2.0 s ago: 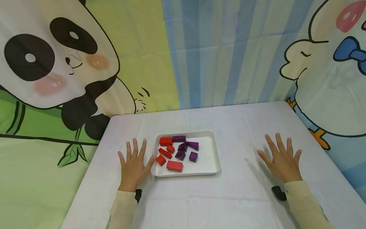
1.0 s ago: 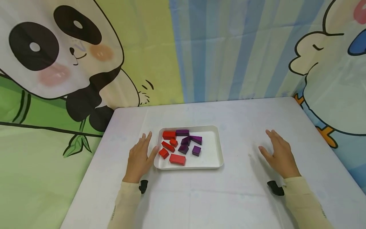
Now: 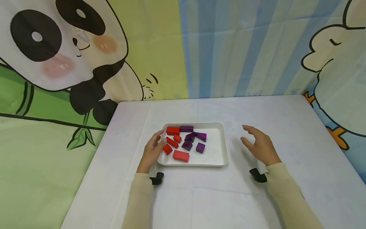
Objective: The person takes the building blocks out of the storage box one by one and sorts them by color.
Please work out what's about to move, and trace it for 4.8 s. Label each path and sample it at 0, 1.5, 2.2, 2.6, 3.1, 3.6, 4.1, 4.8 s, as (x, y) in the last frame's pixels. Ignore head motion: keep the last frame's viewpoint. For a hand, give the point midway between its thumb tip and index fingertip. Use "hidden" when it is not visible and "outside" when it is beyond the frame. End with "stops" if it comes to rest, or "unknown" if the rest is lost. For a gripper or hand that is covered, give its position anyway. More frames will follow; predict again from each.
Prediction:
long purple wedge block: (201, 137) (199, 136) (204, 131) (213, 128) (229, 126) (236, 131) stops
right hand: (242, 133) (202, 134) (206, 132) (216, 129) (231, 127) (238, 132) (238, 132) (224, 128)

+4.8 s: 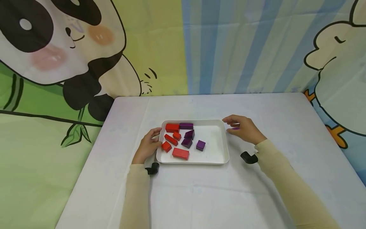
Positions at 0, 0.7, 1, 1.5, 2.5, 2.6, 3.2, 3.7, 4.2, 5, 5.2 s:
purple cube block: (201, 146) (201, 146) (201, 146) (201, 141) (228, 125) (232, 125) (251, 125) (252, 130) stops
right hand: (225, 126) (196, 139) (199, 145) (201, 143) (227, 126) (231, 125) (250, 126) (251, 130) (251, 126) (231, 119) (223, 119)

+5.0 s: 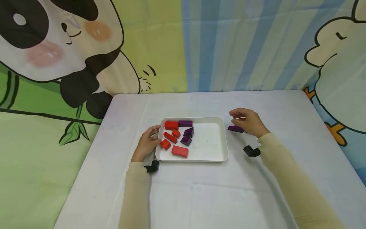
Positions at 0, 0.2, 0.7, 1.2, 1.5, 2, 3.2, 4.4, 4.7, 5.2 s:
long purple bar block: (185, 123) (185, 123) (185, 123) (185, 123) (185, 123) (186, 123) (208, 117) (262, 121) (268, 123) (267, 128)
right hand: (230, 117) (222, 117) (206, 117) (195, 121) (192, 123) (190, 124) (213, 118) (267, 121) (272, 123) (272, 127)

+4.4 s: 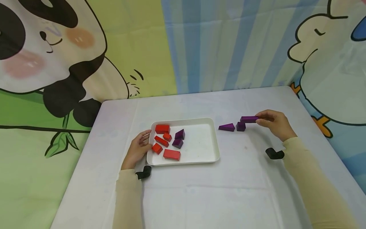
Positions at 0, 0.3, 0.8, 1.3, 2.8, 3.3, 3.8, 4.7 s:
long purple bar block: (249, 120) (255, 121) (255, 125) stops
large purple tapered block: (180, 134) (180, 134) (180, 134) (180, 134) (180, 134) (180, 134) (180, 134) (188, 124)
right hand: (255, 118) (261, 120) (260, 124) (264, 117) (196, 119) (184, 128) (181, 133) (187, 121)

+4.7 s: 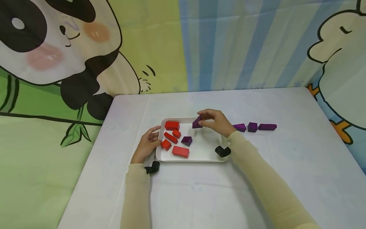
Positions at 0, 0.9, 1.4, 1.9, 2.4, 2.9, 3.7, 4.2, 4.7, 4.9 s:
large purple tapered block: (198, 122) (227, 117) (253, 118) (276, 119) (287, 122) (285, 126) stops
right hand: (197, 119) (229, 113) (256, 114) (281, 116) (291, 119) (289, 122) (276, 110) (248, 113) (221, 121) (211, 123)

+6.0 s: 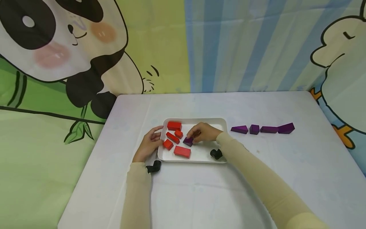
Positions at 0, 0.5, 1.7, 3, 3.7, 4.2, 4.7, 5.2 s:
small purple angular block: (189, 141) (192, 138) (238, 120) (285, 117) (300, 122) (299, 128) stops
right hand: (189, 141) (191, 137) (239, 119) (287, 116) (303, 121) (302, 127) (303, 128) (305, 118)

